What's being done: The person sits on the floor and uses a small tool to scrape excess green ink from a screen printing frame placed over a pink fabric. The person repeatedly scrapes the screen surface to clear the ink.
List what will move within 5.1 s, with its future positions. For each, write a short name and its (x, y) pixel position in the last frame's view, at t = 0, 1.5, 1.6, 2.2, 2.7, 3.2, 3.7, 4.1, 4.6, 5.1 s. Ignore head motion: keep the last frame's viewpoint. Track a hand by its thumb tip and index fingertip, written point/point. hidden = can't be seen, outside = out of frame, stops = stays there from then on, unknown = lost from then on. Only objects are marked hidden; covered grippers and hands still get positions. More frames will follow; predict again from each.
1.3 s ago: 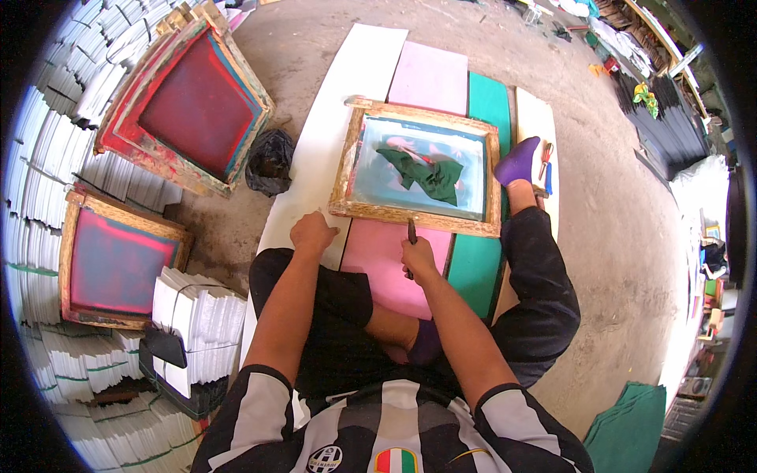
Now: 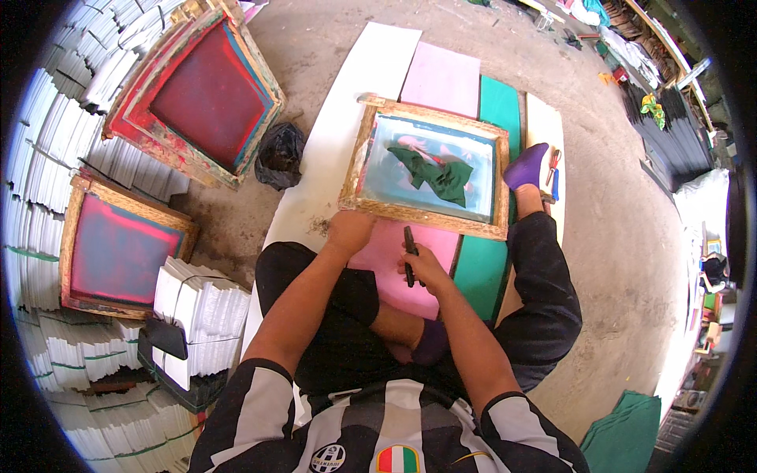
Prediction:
black pliers: (410, 252) (409, 255) (401, 257) (397, 259) (396, 259) (428, 241) (428, 233) (428, 230) (426, 238) (401, 251)
left hand: (368, 226)/(368, 223) (372, 230)/(367, 222) (381, 236)/(383, 227) (376, 238)/(375, 236) (359, 231)/(357, 230) (343, 230)/(325, 224) (355, 228)/(335, 225) (360, 229)/(340, 225) (363, 231)/(352, 227) (384, 236)/(391, 226)
right hand: (402, 253)/(401, 251) (402, 259)/(398, 254) (394, 262)/(390, 257) (387, 263)/(387, 258) (390, 261)/(388, 262) (424, 243)/(429, 248) (427, 240)/(430, 239) (430, 237)/(431, 234) (425, 247)/(427, 242) (398, 261)/(400, 255)

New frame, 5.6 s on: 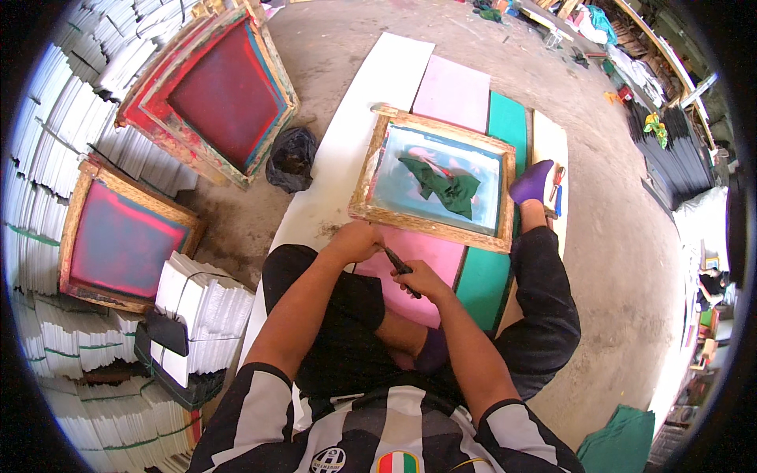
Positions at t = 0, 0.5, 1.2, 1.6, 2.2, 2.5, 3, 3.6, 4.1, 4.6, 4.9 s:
black pliers: (401, 268) (409, 266) (435, 248) (441, 248) (436, 248) (438, 251) (404, 261) (425, 254) (430, 249) stops
left hand: (380, 249)/(380, 246) (334, 228)/(330, 225) (378, 242)/(365, 236) (381, 240)/(366, 237) (380, 240)/(367, 239) (379, 242)/(371, 239) (389, 244)/(392, 240) (349, 229)/(344, 226) (347, 233)/(332, 225) (372, 236)/(359, 234) (382, 234)/(376, 230)
right hand: (398, 279)/(395, 276) (402, 268)/(403, 272) (426, 248)/(429, 255) (434, 247)/(436, 254) (432, 251)/(437, 255) (429, 251)/(429, 257) (396, 265)/(400, 269) (417, 252)/(418, 254) (423, 246)/(423, 253) (426, 249)/(430, 255) (424, 253)/(424, 258)

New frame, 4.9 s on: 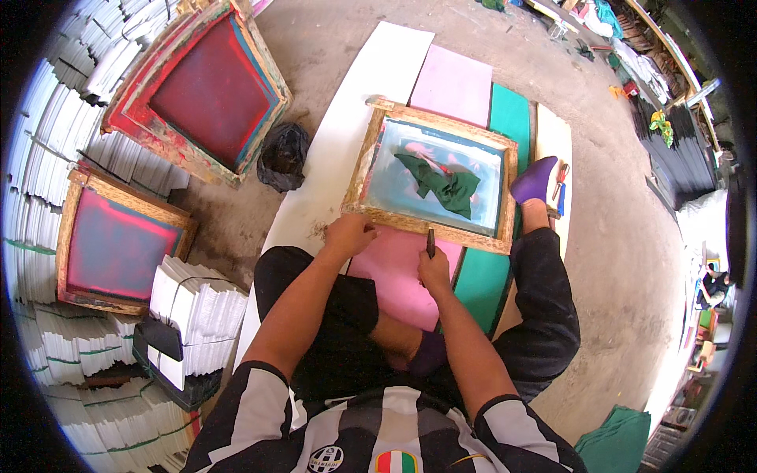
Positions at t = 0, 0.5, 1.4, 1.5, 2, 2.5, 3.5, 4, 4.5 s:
black pliers: (431, 250) (404, 261) (423, 252) (422, 250) (421, 249) (404, 259) (430, 246) (432, 244) (425, 250)
left hand: (377, 233)/(371, 229) (387, 244)/(390, 241) (340, 225)/(327, 217) (345, 225)/(328, 218) (359, 226)/(341, 224) (382, 240)/(382, 230) (333, 226)/(325, 221) (355, 229)/(341, 225) (373, 232)/(367, 227)
right hand: (421, 251)/(422, 256) (396, 269)/(397, 269) (415, 244)/(417, 253) (414, 242)/(418, 251) (412, 252)/(411, 254) (395, 265)/(392, 261) (420, 248)/(424, 252) (425, 248)/(427, 250) (418, 256)/(416, 254)

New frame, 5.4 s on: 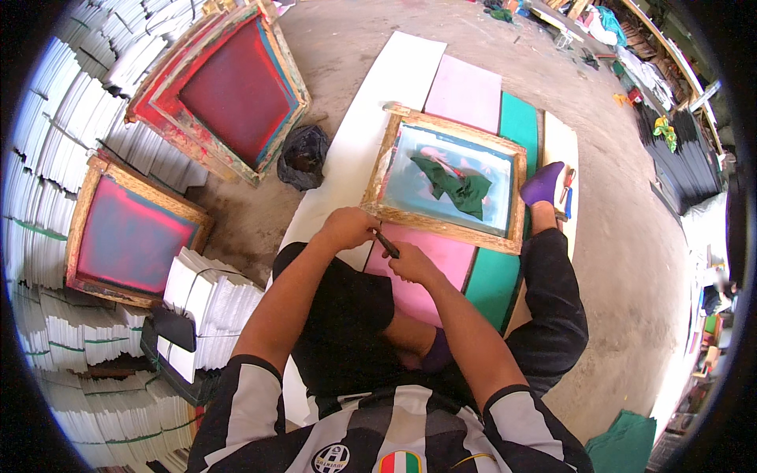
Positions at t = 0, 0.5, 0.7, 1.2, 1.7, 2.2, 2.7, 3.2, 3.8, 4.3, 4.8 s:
black pliers: (390, 248) (404, 255) (438, 251) (444, 248) (448, 248) (440, 250) (390, 251) (370, 250) (436, 252) (451, 255) (451, 248)
left hand: (373, 239)/(375, 232) (340, 230)/(336, 225) (352, 230)/(342, 223) (390, 241)/(378, 232) (393, 241)/(383, 231) (395, 243)/(391, 233) (375, 239)/(373, 237) (346, 233)/(338, 231) (365, 240)/(352, 232) (427, 261)/(436, 228) (428, 263)/(440, 224)
right hand: (395, 262)/(388, 255) (398, 258)/(397, 255) (429, 253)/(430, 254) (436, 249)/(438, 251) (443, 250)/(444, 254) (434, 251)/(436, 253) (391, 262)/(390, 258) (371, 262)/(371, 261) (427, 251)/(428, 256) (443, 256)/(442, 259) (443, 250)/(445, 253)

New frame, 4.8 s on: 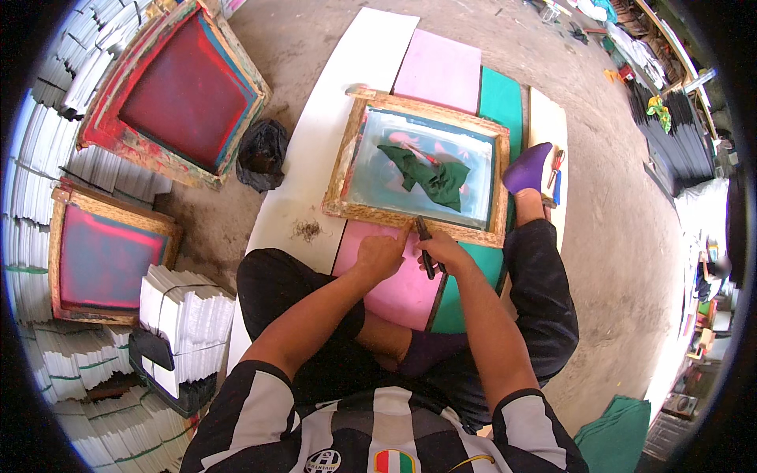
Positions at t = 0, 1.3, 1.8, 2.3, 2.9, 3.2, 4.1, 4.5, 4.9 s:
black pliers: (426, 242) (402, 260) (440, 241) (441, 226) (439, 224) (432, 232) (367, 245) (348, 233) (333, 228)
left hand: (401, 258)/(412, 217) (377, 238)/(381, 236) (304, 232)/(302, 226) (336, 231)/(333, 219) (339, 229)/(337, 218) (336, 230)/(333, 219) (344, 230)/(346, 225) (320, 221)/(321, 219) (269, 174)/(268, 172)
right hand: (416, 245)/(419, 247) (396, 273)/(396, 265) (435, 251)/(440, 249) (449, 231)/(451, 231) (448, 233)/(449, 233) (437, 243)/(428, 225) (368, 257)/(370, 248) (344, 243)/(345, 228) (324, 235)/(328, 224)

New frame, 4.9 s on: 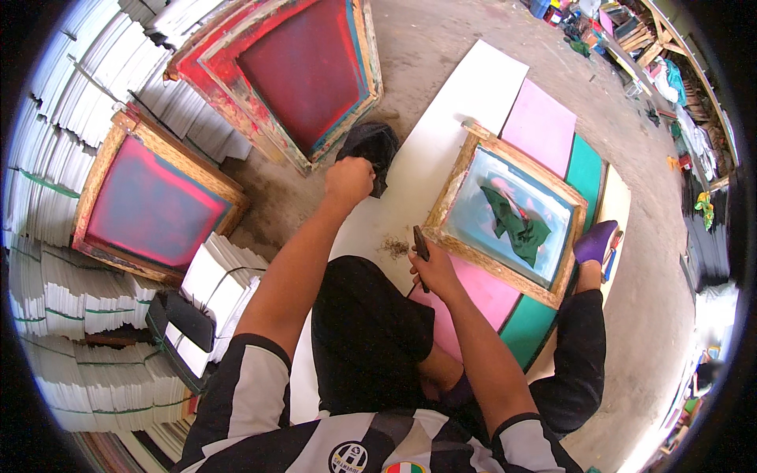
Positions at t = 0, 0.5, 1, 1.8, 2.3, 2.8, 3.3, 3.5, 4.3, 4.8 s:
black pliers: (421, 252) (455, 276) (480, 294) (476, 288) (475, 285) (466, 295) (477, 287) (477, 285) (475, 283) (464, 294)
left hand: (372, 179)/(369, 176) (379, 178)/(372, 170) (462, 282)/(458, 269) (460, 278)/(467, 267) (461, 273)/(465, 266) (458, 273)/(459, 268) (406, 249)/(405, 247) (408, 253)/(401, 246) (450, 277)/(441, 271) (459, 276)/(464, 266)
right hand: (412, 256)/(415, 246) (447, 278)/(445, 270) (473, 291)/(473, 287) (468, 281)/(469, 288) (468, 283)/(468, 288) (458, 299)/(457, 291) (469, 286)/(471, 285) (470, 284)/(470, 283) (471, 286)/(470, 279) (457, 300)/(454, 288)

